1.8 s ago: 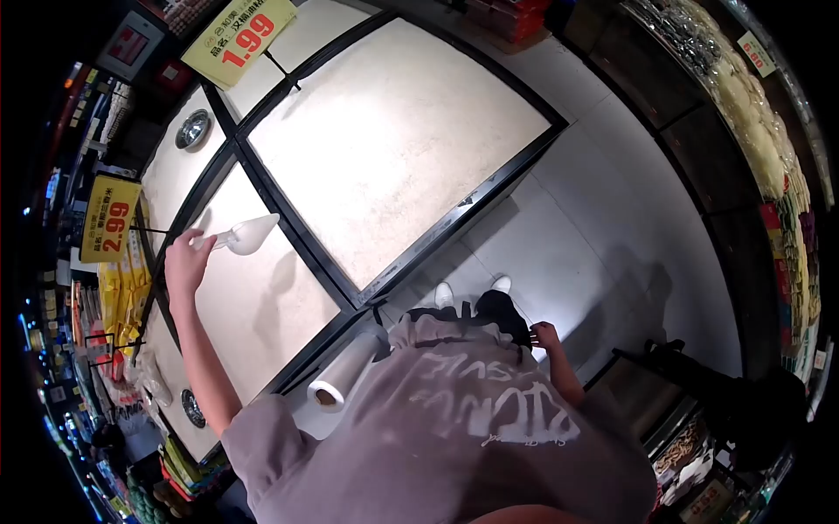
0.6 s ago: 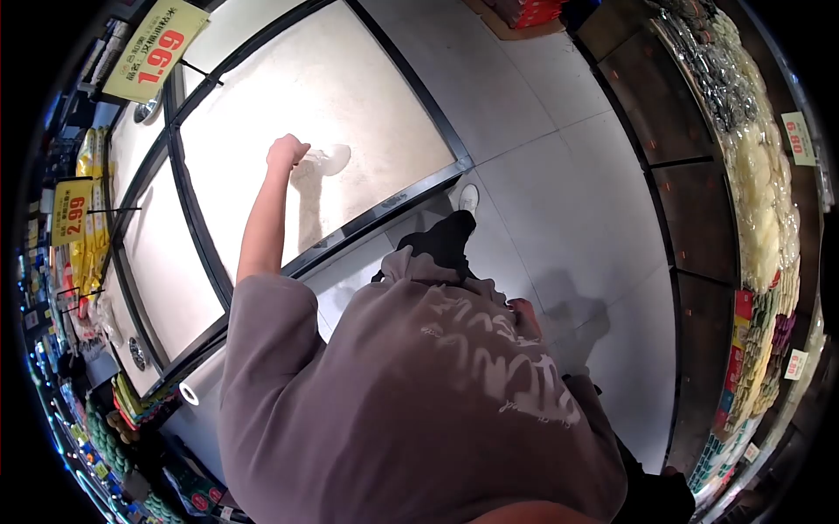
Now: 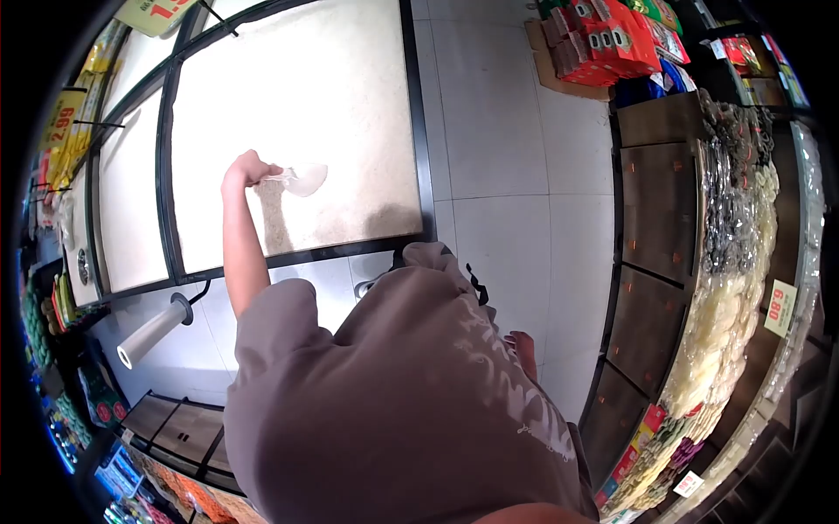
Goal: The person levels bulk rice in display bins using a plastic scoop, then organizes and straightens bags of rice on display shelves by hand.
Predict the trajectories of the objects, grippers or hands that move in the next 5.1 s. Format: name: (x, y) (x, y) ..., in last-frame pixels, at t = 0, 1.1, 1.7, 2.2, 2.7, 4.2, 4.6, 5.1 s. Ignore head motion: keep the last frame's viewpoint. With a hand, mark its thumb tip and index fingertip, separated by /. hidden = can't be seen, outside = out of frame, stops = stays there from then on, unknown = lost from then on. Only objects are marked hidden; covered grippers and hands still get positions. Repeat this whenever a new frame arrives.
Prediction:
clear plastic scoop: (302, 179) (323, 161) (349, 149) (339, 125) (344, 136) (299, 41) (272, 28) (298, 5)
left hand: (281, 170)/(262, 179) (305, 164)/(293, 169) (350, 171)/(346, 188) (343, 137)/(342, 154) (337, 153)/(339, 175) (302, 41)/(286, 42) (274, 23)/(264, 29) (288, 3)/(278, 10)
right hand: (512, 332)/(509, 332) (554, 223)/(550, 225) (557, 188)/(553, 191) (549, 121)/(547, 125) (485, 59)/(482, 64) (534, 39)/(532, 45) (526, 34)/(525, 40) outside

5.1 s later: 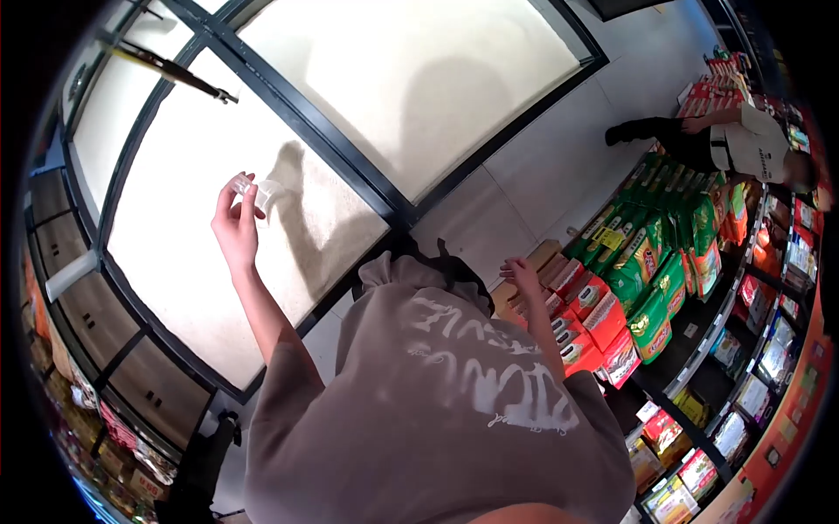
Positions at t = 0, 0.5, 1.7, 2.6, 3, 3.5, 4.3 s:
clear plastic scoop: (261, 194) (254, 175) (351, 124) (555, 14) (494, 13) (480, 10) (482, 12)
left hand: (250, 187)/(244, 175) (250, 196)/(240, 181) (353, 154)/(329, 135) (539, 68)/(534, 61) (505, 99)/(502, 99) (525, 78)/(522, 83) (529, 79)/(531, 85)
right hand: (507, 258)/(503, 259) (502, 277)/(499, 276) (546, 202)/(541, 204) (538, 35)/(531, 42) (508, 16)/(514, 31) (498, 22)/(504, 29) (499, 20)/(499, 18)

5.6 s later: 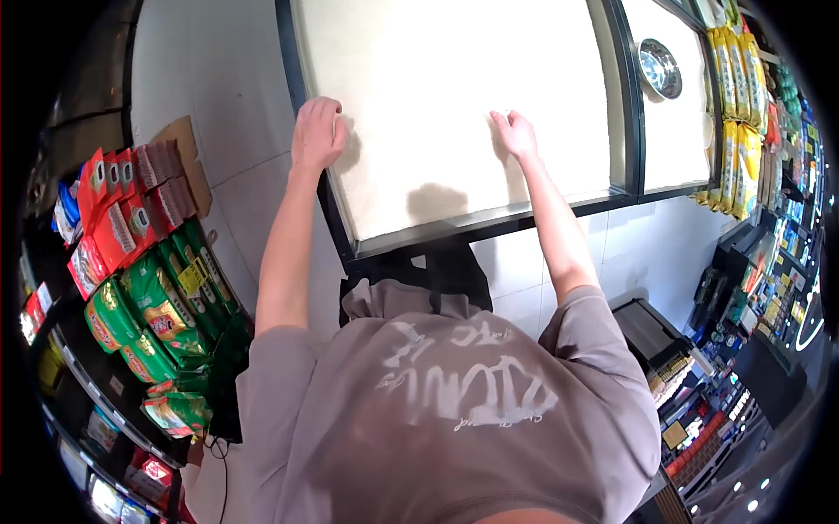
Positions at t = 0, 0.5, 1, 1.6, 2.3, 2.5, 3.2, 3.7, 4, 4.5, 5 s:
clear plastic scoop: (492, 100) (481, 100) (470, 97) (429, 140) (472, 90) (450, 160) (396, 136) (516, 60) (459, 167) (516, 104) (475, 103)
left hand: (336, 116)/(336, 112) (297, 177)/(298, 184) (292, 186)/(296, 194) (294, 190)/(298, 196) (295, 186)/(300, 193) (293, 187)/(298, 194) (297, 187)/(302, 196) (293, 184)/(298, 192) (292, 183)/(295, 189) (294, 179)/(299, 184) (290, 181)/(291, 185)
right hand: (495, 115)/(504, 126) (491, 105)/(489, 129) (490, 110)/(492, 130) (460, 137)/(480, 155) (498, 118)/(512, 123) (482, 168)/(496, 166) (425, 151)/(439, 144) (513, 88)/(519, 104) (488, 180)/(497, 178) (519, 121)/(521, 136) (480, 131)/(487, 141)

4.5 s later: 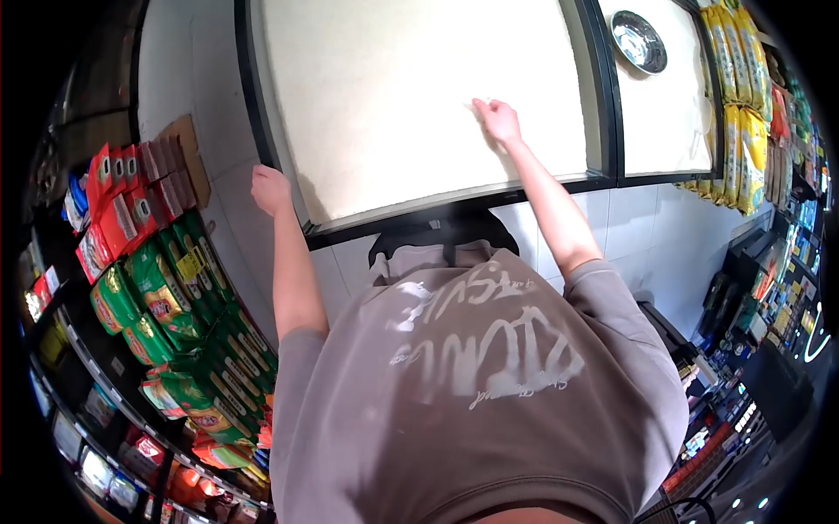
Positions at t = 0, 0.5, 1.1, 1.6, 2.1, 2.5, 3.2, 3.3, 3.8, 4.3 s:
clear plastic scoop: (472, 84) (428, 86) (511, 157) (524, 72) (456, 133) (538, 68) (528, 146) (527, 153) (537, 111) (498, 111)
left hand: (255, 168)/(264, 174) (253, 170)/(258, 174) (392, 181)/(389, 182) (388, 183)/(387, 189) (388, 186)/(387, 192) (388, 185)/(387, 192) (394, 184)/(393, 192) (392, 184)/(392, 193) (390, 182)/(387, 188) (489, 131)/(473, 130)
right hand: (474, 101)/(481, 117) (433, 114)/(446, 124) (533, 166)/(544, 160) (524, 93)/(532, 103) (485, 148)/(493, 145) (529, 95)/(533, 106) (549, 155)/(559, 156) (548, 159)/(557, 159) (543, 133)/(545, 141) (496, 164)/(497, 139)

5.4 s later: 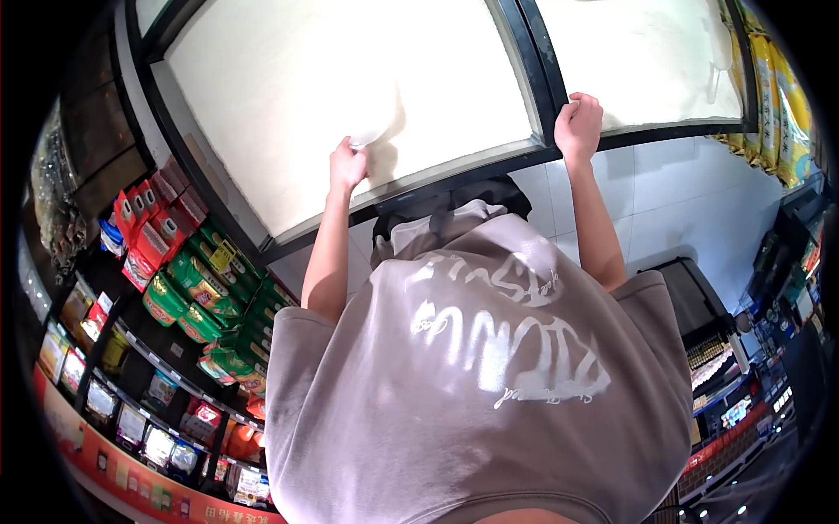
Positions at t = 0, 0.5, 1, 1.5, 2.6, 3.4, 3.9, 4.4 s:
clear plastic scoop: (378, 118) (457, 108) (468, 54) (476, 71) (431, 93) (399, 111) (442, 79) (446, 126)
left hand: (364, 147)/(362, 146) (431, 138)/(422, 128) (487, 182)/(480, 142) (340, 197)/(345, 193) (315, 193)/(323, 194) (309, 200)/(317, 200) (310, 197)/(318, 198) (311, 191)/(319, 193)
right hand: (573, 104)/(573, 99) (572, 107)/(576, 99) (490, 82)/(501, 76) (481, 103)/(487, 97) (404, 109)/(431, 112) (370, 125)/(397, 124) (404, 77)/(430, 90) (417, 116)/(430, 131)

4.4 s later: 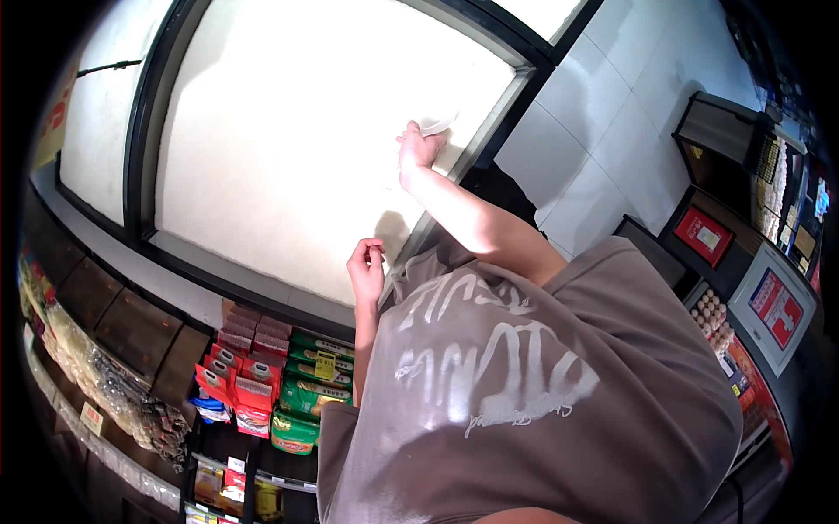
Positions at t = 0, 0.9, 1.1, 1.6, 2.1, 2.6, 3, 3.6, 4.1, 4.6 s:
clear plastic scoop: (442, 118) (412, 89) (402, 126) (441, 102) (426, 89) (449, 74) (458, 92) (469, 93) (432, 114) (419, 125)
left hand: (372, 247)/(380, 244) (366, 265)/(373, 263) (369, 264)/(375, 262) (373, 265)/(380, 262) (375, 265)/(382, 262) (387, 257)/(393, 254) (392, 266)/(398, 263) (386, 255)/(393, 251) (397, 248)/(400, 244) (373, 258)/(379, 255)
right hand: (413, 126)/(433, 131) (419, 114)/(403, 119) (401, 142)/(388, 156) (419, 125)/(438, 128) (399, 111)/(416, 116) (451, 84)/(457, 74) (460, 95)/(459, 86) (469, 90)/(465, 88) (451, 116)/(437, 126) (430, 137)/(419, 149)

